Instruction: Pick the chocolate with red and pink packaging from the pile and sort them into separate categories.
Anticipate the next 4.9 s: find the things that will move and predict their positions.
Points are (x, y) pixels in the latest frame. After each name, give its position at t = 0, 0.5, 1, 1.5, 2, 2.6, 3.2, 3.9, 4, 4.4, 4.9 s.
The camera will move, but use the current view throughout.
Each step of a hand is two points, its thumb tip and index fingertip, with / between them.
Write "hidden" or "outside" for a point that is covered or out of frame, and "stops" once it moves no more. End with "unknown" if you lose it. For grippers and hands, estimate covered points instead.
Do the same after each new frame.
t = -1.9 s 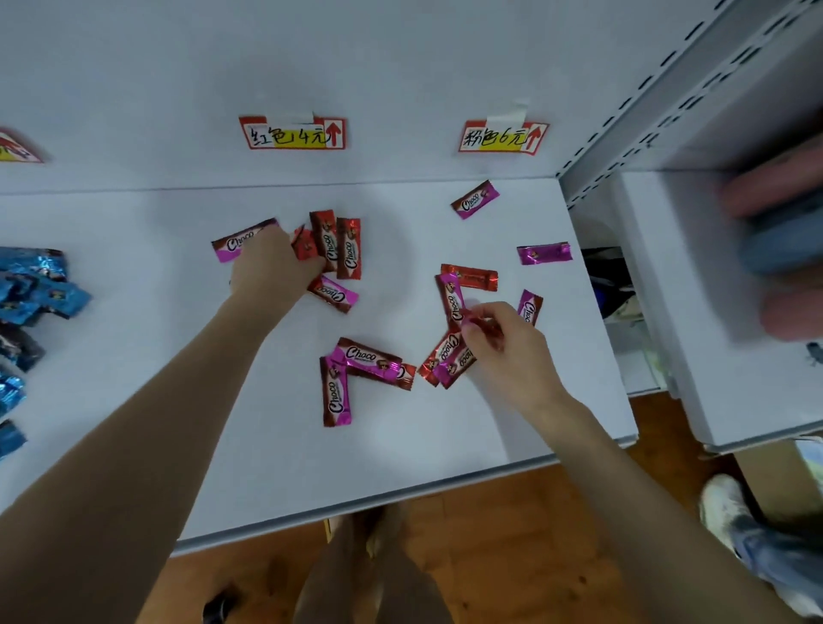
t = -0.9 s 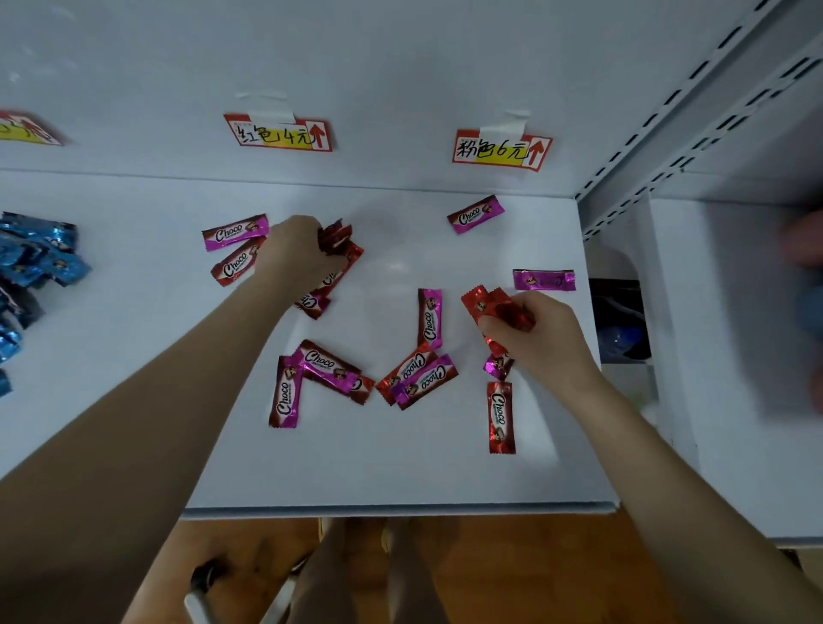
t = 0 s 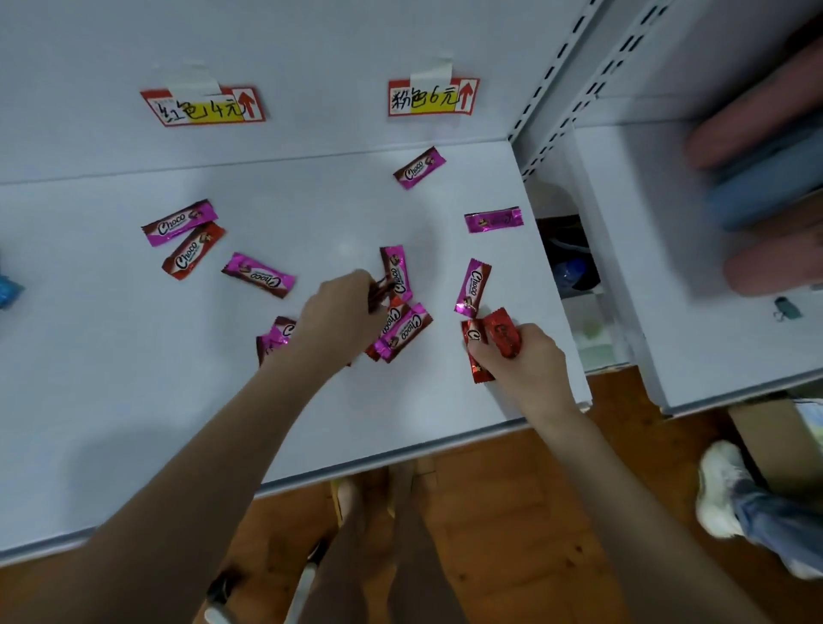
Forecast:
bunch of red chocolate bars: (379, 292) (386, 301) (399, 320) (201, 263) (154, 266) (121, 265) (223, 247) (235, 265) (234, 267) (222, 274) (204, 283)
bunch of red chocolate bars: (502, 332) (504, 327) (472, 297) (388, 255) (220, 202) (237, 256) (348, 267) (232, 206) (231, 219) stops
red Choco bar: (193, 250) (193, 250) (193, 250) (199, 237) (172, 253) (146, 253) (244, 239) hidden hidden hidden hidden
pink Choco bar: (259, 274) (259, 274) (259, 274) (259, 274) (259, 274) (213, 274) (345, 337) stops
left hand: (378, 300)/(367, 297) (392, 298)/(366, 301) (391, 311)/(377, 320) (213, 260)/(194, 248) (160, 278)/(141, 291) (126, 272)/(117, 280) (218, 256)/(208, 262) (251, 284)/(204, 256) (254, 284)/(202, 249) (238, 303)/(201, 267) (296, 358)/(256, 340)
right hand: (470, 335)/(491, 350) (484, 336)/(497, 358) (446, 306)/(465, 319) (367, 262)/(375, 264) (205, 215)/(222, 215) (228, 267)/(229, 256) (322, 277)/(332, 277) (214, 228)/(231, 207) (214, 226)/(228, 194) (232, 218)/(238, 183) (323, 322)/(340, 312)

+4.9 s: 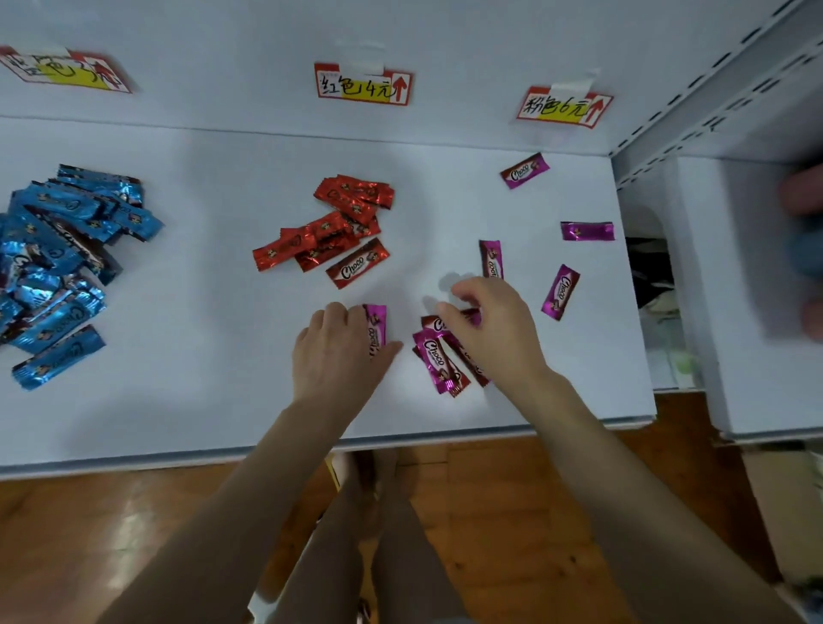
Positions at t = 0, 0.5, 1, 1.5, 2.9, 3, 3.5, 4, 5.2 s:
pink Choco bar: (447, 322) (447, 322) (467, 315) hidden hidden hidden hidden hidden hidden
pink Choco bar: (374, 331) (393, 321) hidden hidden hidden hidden hidden hidden hidden
pink Choco bar: (436, 360) (435, 343) (533, 351) hidden hidden hidden hidden hidden hidden
shiny pink chocolate bar: (588, 230) (588, 230) (588, 230) (588, 230) (588, 230) (588, 230) (565, 232) hidden hidden
bunch of pink chocolate bars: hidden hidden (458, 305) (473, 350) (513, 177) (521, 170) (517, 193) (538, 225) (535, 250)
bunch of pink chocolate bars: hidden hidden hidden (505, 330) (603, 264) (607, 253) (578, 233) (546, 174) (529, 172)
left hand: (401, 329)/(362, 307) (384, 322)/(376, 324) (463, 314)/(450, 295) (480, 350)/(466, 325) (509, 184)/(501, 181) (523, 172)/(508, 162) (509, 198)/(503, 190) (532, 236)/(519, 234) (502, 248)/(476, 245)
right hand: (437, 301)/(447, 294) (435, 347)/(453, 364) (530, 335)/(530, 334) (496, 320)/(521, 319) (595, 260)/(604, 257) (600, 242)/(603, 246) (569, 231)/(580, 228) (542, 165)/(543, 173) (521, 185)/(513, 177)

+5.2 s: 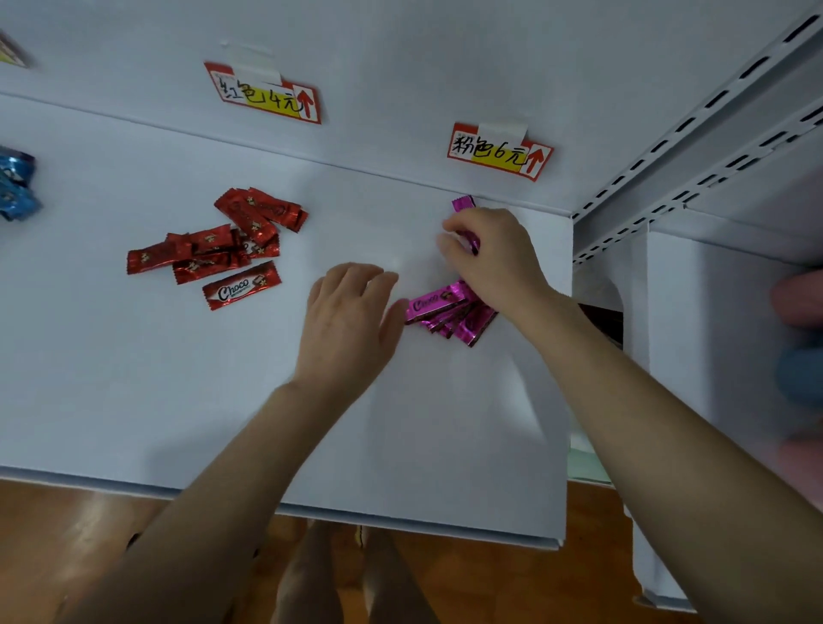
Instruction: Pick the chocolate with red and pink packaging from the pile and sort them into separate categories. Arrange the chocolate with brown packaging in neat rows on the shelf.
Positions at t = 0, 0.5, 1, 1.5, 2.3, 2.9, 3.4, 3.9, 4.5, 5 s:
bunch of pink chocolate bars: (465, 219) (485, 242) (485, 242) hidden hidden hidden hidden hidden hidden hidden
left hand: (398, 299)/(383, 289) (216, 287)/(227, 282) outside outside outside outside outside outside outside outside
right hand: (441, 231)/(441, 221) (275, 204)/(280, 193) outside outside outside outside outside outside outside outside

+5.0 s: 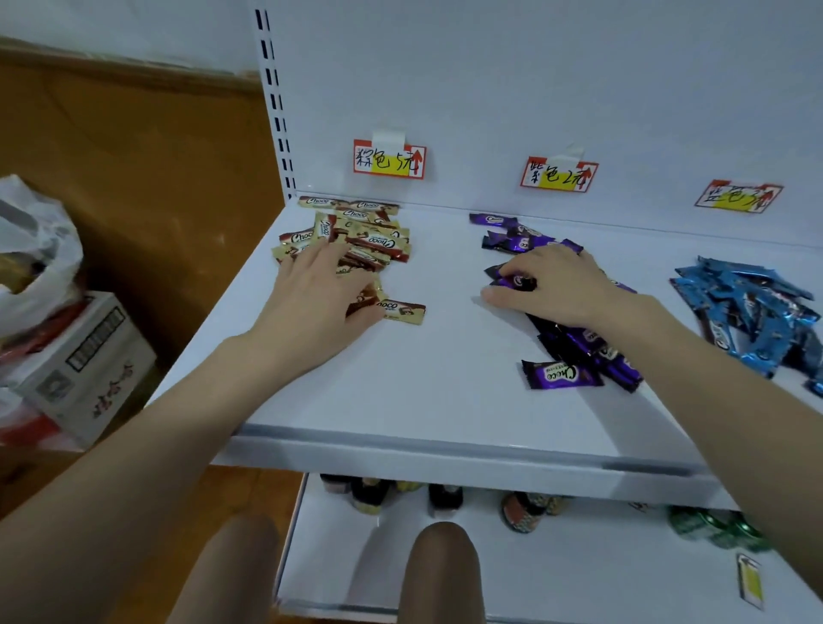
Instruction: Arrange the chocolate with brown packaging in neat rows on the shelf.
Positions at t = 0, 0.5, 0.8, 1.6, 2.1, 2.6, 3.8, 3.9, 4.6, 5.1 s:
pile of brown and gold chocolate bars: (347, 251) (360, 256) (364, 252) (370, 260) (370, 255) (374, 272) (372, 305) (369, 316) (350, 309) (368, 329)
pile of purple chocolate bars: (563, 306) (555, 308) (563, 310) (602, 339) (594, 323) (553, 309) stops
handful of brown and gold chocolate bars: hidden hidden hidden hidden hidden hidden hidden hidden (292, 267) (268, 266)
brown and gold Choco bar: hidden hidden hidden hidden hidden hidden hidden hidden (339, 309) (318, 278)
left hand: (379, 303)/(369, 280) (404, 288)/(371, 229) (414, 283)/(390, 238) (399, 312)/(387, 283) (396, 310)/(389, 279) (349, 299)/(335, 274) (348, 334)/(359, 246) (350, 340)/(367, 258) (322, 288)/(316, 262) (305, 266)/(299, 243)
right hand: (480, 285)/(507, 290) (465, 237)/(476, 222) (484, 234)/(493, 234) (554, 285)/(573, 253) (519, 303)/(521, 307) (347, 208)/(356, 208) (382, 258)/(393, 250) (359, 256)/(361, 254) (360, 260)/(360, 285) (310, 255)/(323, 228)

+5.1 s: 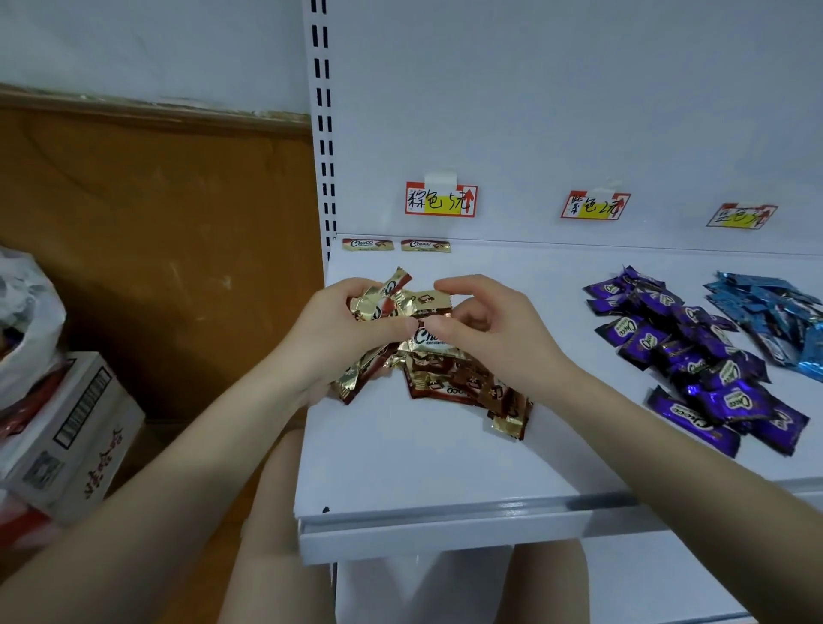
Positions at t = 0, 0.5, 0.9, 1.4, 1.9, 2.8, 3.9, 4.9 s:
handful of brown and gold chocolate bars: (379, 328) (385, 304) (344, 303) (355, 295) (365, 290) (381, 282) (379, 286) (333, 284)
brown and gold Choco bar: (433, 336) (435, 319) (452, 254) (420, 264) (445, 272) (464, 253) (465, 245) hidden
left hand: (422, 325)/(409, 301) (425, 286)/(406, 267) (366, 278)/(346, 269) (383, 275)/(366, 263) (388, 269)/(371, 259) (405, 264)/(391, 257) (403, 265)/(387, 260) (345, 235)/(347, 250)
right hand: (426, 314)/(427, 282) (432, 300)/(423, 282) (450, 231)/(448, 248) (416, 245)/(418, 259) (441, 252)/(438, 265) (458, 266)/(460, 252) (455, 242)/(457, 226) (412, 220)/(407, 228)

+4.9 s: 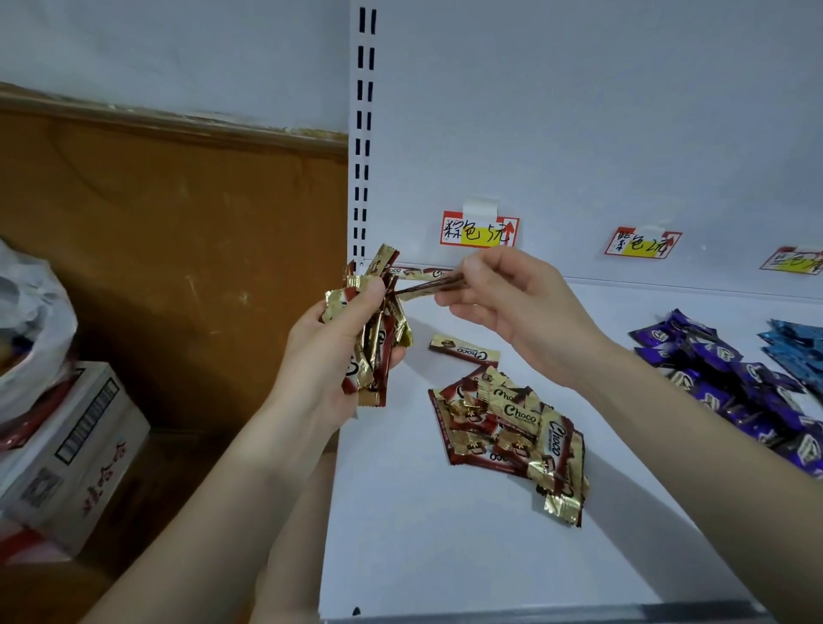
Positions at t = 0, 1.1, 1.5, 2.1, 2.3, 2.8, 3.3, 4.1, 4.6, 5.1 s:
handful of brown and gold chocolate bars: (366, 328) (344, 320) (324, 317) (328, 315) (329, 314) (342, 312) (381, 297) (406, 301) (390, 311) (381, 311)
brown and gold Choco bar: (431, 286) (438, 266) (388, 296) (387, 287) (387, 286) (403, 284) stops
brown and gold Choco bar: hidden hidden hidden hidden hidden hidden (456, 265) (470, 295) (493, 276) (475, 310)
left hand: (385, 276)/(383, 289) (369, 291)/(354, 285) (346, 289)/(334, 283) (350, 288)/(338, 284) (353, 287)/(340, 283) (364, 285)/(347, 278) (411, 264)/(399, 263) (446, 285)/(419, 262) (424, 285)/(404, 274) (406, 285)/(393, 278)
right hand: (460, 263)/(454, 272) (427, 267)/(421, 255) (390, 290)/(389, 267) (384, 306)/(387, 290) (385, 306)/(387, 287) (396, 272)/(393, 267) (456, 262)/(467, 226) (472, 301)/(474, 263) (482, 268)/(481, 250) (469, 305)/(467, 294)

